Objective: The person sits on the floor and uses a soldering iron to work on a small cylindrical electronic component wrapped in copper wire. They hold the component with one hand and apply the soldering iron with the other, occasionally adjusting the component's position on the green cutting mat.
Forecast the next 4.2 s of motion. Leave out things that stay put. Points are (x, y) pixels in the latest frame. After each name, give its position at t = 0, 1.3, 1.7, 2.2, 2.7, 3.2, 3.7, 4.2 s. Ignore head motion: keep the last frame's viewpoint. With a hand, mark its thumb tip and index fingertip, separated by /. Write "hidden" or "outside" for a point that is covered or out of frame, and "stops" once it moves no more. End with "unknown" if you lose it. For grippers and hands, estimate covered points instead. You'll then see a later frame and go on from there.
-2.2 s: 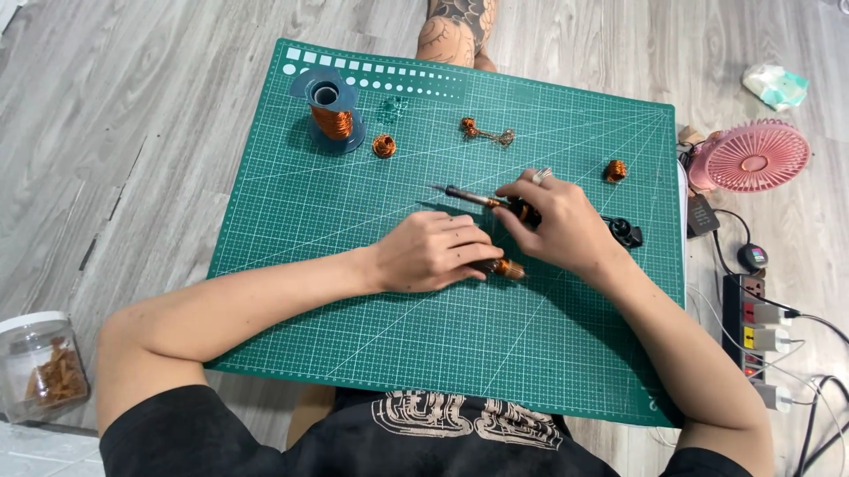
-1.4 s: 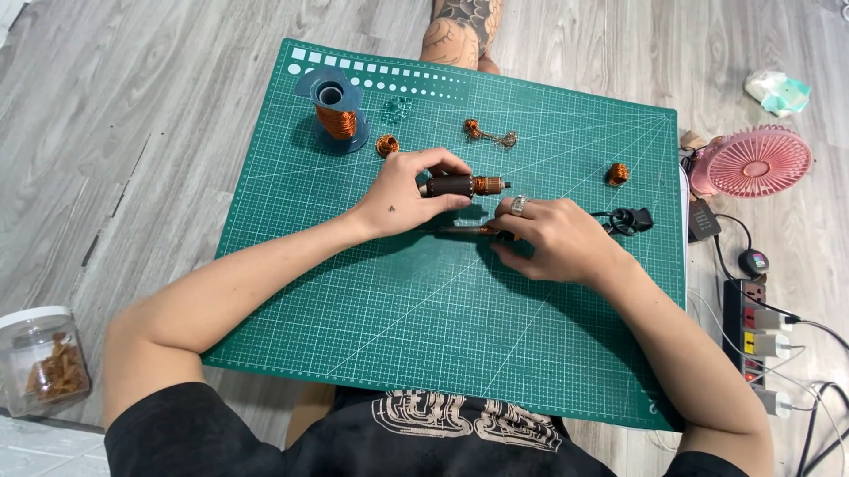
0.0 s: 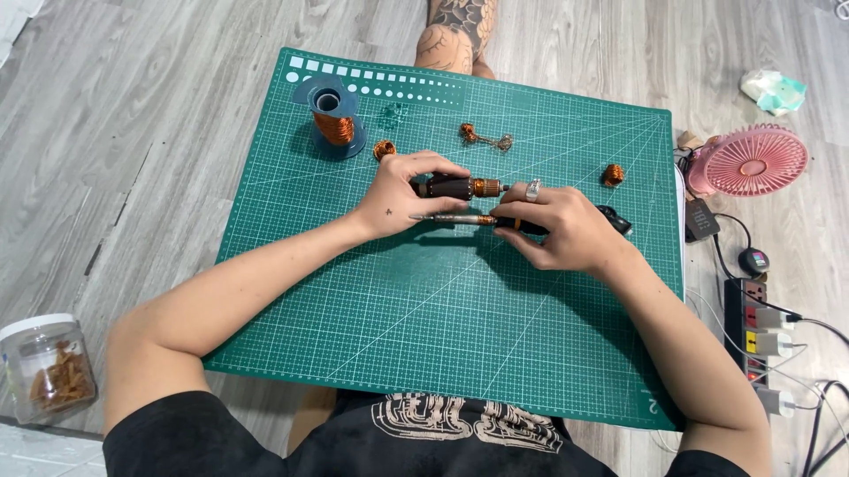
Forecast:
copper-wound motor armature: (451, 188) (466, 211) (455, 195) (454, 183) (454, 193) (464, 221) (457, 190) (461, 194)
black and orange soldering iron: (520, 224) (540, 206) (531, 210) (527, 226) (522, 234) (529, 196) (532, 220) (534, 222)
left hand: (467, 205)/(468, 177) (474, 216)/(476, 208) (470, 200)/(473, 190) (466, 189)/(473, 181) (467, 203)/(477, 175) (474, 229)/(481, 212) (466, 203)/(477, 166) (465, 207)/(460, 175)
right hand: (500, 227)/(499, 219) (517, 206)/(518, 189) (508, 220)/(510, 196) (519, 229)/(503, 227) (504, 244)/(493, 227) (511, 208)/(502, 184) (513, 233)/(511, 213) (517, 238)/(510, 221)

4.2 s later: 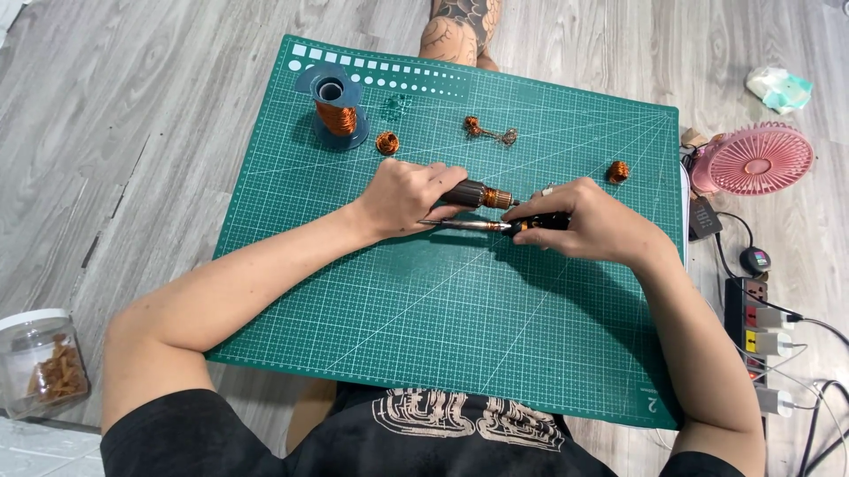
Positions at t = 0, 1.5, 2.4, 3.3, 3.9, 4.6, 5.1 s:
black and orange soldering iron: (536, 223) (539, 191) (529, 217) (523, 222) (537, 196) (544, 185) (537, 210)
left hand: (467, 206)/(462, 175) (467, 197)/(465, 180) (465, 190)/(473, 159) (453, 211)/(453, 177) (456, 198)/(458, 183) (461, 199)/(457, 175) (453, 196)/(469, 184)
right hand: (519, 238)/(512, 221) (532, 210)/(528, 180) (522, 228)/(502, 205) (502, 219)/(502, 206) (535, 195)/(521, 195) (538, 190)/(541, 177) (526, 229)/(525, 196)

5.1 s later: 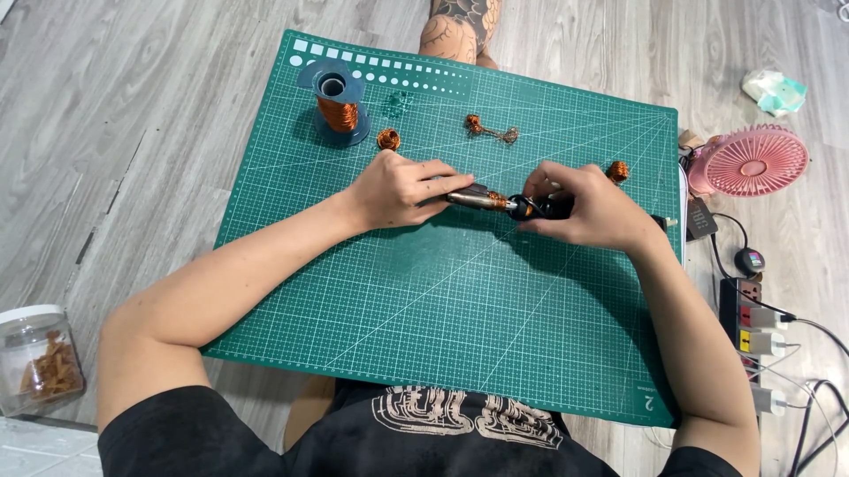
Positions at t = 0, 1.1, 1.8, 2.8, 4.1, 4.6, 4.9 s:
copper-wound motor armature: (464, 193) (474, 194) (475, 186) (455, 173) (454, 180) stops
black and orange soldering iron: (539, 208) (541, 204) (535, 207) (533, 220) (550, 211) (551, 219) (558, 212)
left hand: (454, 193)/(470, 181) (458, 200)/(475, 183) (453, 186)/(469, 171) (449, 183)/(454, 158) (479, 188)/(484, 174) (474, 188)/(475, 190) (479, 204)/(478, 189)
right hand: (527, 227)/(527, 194) (504, 222)/(521, 199) (514, 207)/(518, 199) (517, 227)/(523, 216) (549, 215)/(545, 218) (549, 213)/(549, 218) (549, 206)/(546, 201)

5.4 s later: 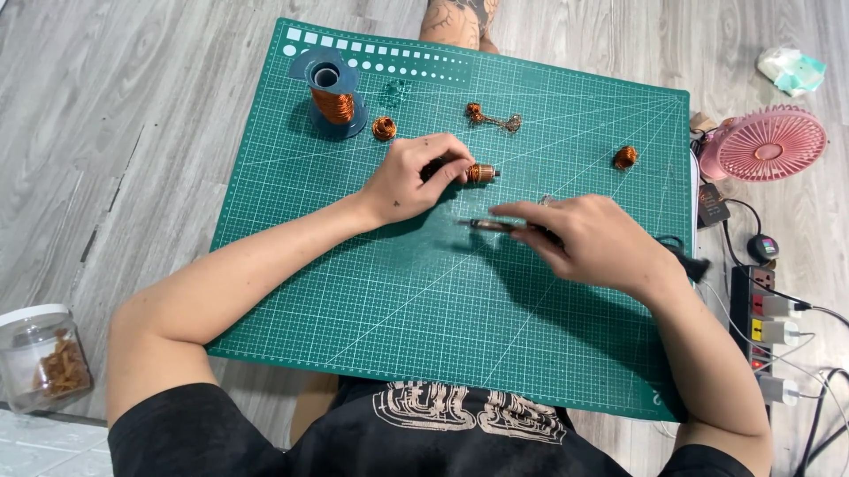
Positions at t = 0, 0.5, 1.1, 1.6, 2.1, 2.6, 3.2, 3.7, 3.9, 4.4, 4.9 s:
copper-wound motor armature: (448, 172) (449, 179) (445, 195) (439, 192) (449, 198) (448, 198) (447, 195) (446, 193) (443, 191) (449, 193) (446, 202)
black and orange soldering iron: (544, 235) (594, 175) (547, 208) (543, 211) (544, 216) (568, 185) (568, 189) (547, 233) (542, 222) (582, 179) (547, 223)
left hand: (469, 162)/(471, 170) (471, 197)/(460, 199) (486, 203)/(488, 200) (483, 198)/(485, 204) (473, 175)/(476, 185) (470, 185)/(465, 194) (456, 173)/(451, 185) (457, 153)/(459, 168) (452, 141)/(451, 160) (466, 166)/(461, 180) (481, 229)/(488, 216)
right hand: (522, 226)/(500, 213) (579, 177)/(562, 135) (521, 196)/(496, 172) (515, 204)/(492, 178) (515, 218)/(495, 193) (551, 179)/(525, 153) (552, 176)/(534, 156) (510, 238)/(502, 231) (517, 221)/(511, 213) (552, 170)/(553, 147) (516, 215)/(513, 206)

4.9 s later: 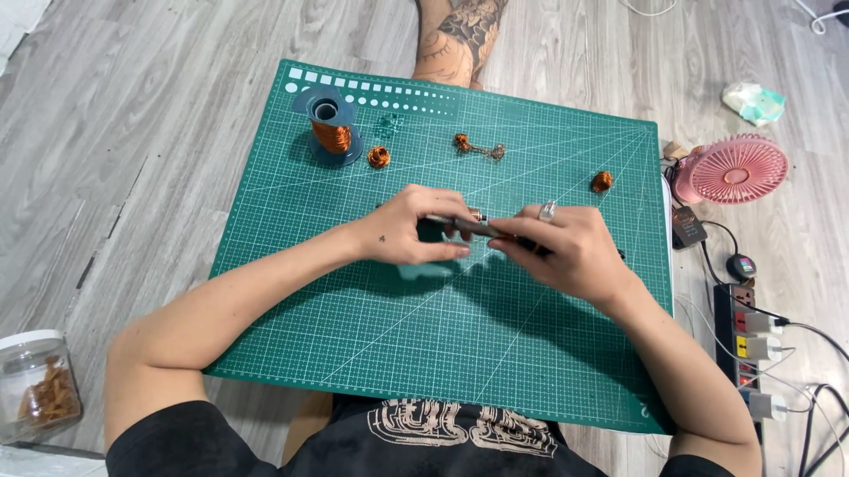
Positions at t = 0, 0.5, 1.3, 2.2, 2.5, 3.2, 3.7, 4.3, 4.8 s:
black and orange soldering iron: (528, 242) (514, 256) (536, 247) (533, 227) (550, 206) (536, 237) (530, 237) (548, 212) (525, 237)
left hand: (468, 250)/(475, 238) (464, 219)/(466, 225) (449, 194)/(454, 203) (428, 159)/(433, 167) (429, 160)/(432, 167) (472, 228)/(455, 240) (451, 187)/(458, 207) (439, 170)/(457, 205) (438, 174)/(455, 204)
right hand: (500, 236)/(496, 228) (489, 251)/(484, 245) (512, 245)/(495, 231) (517, 228)/(511, 209) (531, 203)/(533, 187) (504, 233)/(499, 222) (506, 236)/(502, 225) (522, 208)/(516, 194) (502, 237)/(499, 225)

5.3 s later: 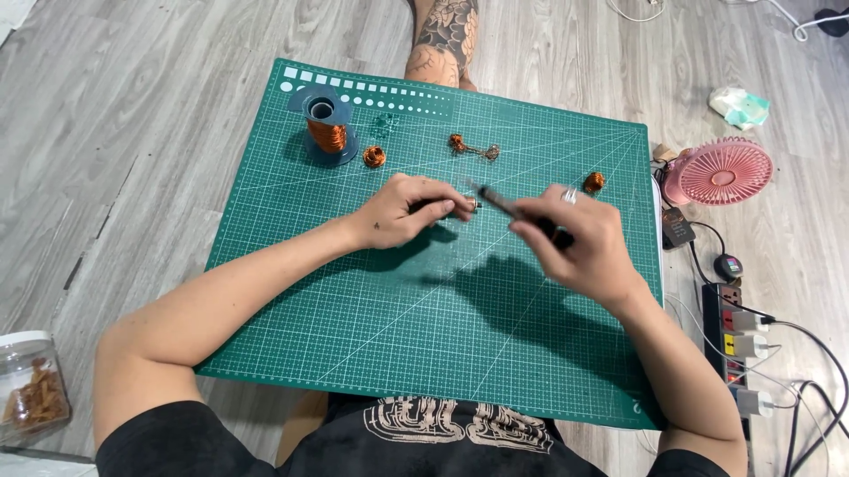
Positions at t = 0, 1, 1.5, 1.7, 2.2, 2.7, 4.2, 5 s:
black and orange soldering iron: (548, 229) (529, 227) (541, 224) (538, 237) (566, 186) (523, 239) (546, 209) (567, 221)
left hand: (447, 197)/(469, 208) (450, 195)/(463, 193) (447, 209)/(455, 131) (447, 209)/(453, 128) (426, 165)/(424, 144) (473, 249)/(471, 233) (485, 312)/(490, 305) (440, 220)/(453, 187)
right hand: (515, 221)/(508, 210) (504, 222)/(499, 209) (516, 217)/(512, 200) (506, 233)/(500, 219) (548, 169)/(544, 158) (490, 239)/(481, 220) (541, 212)/(543, 192) (482, 258)/(476, 259)

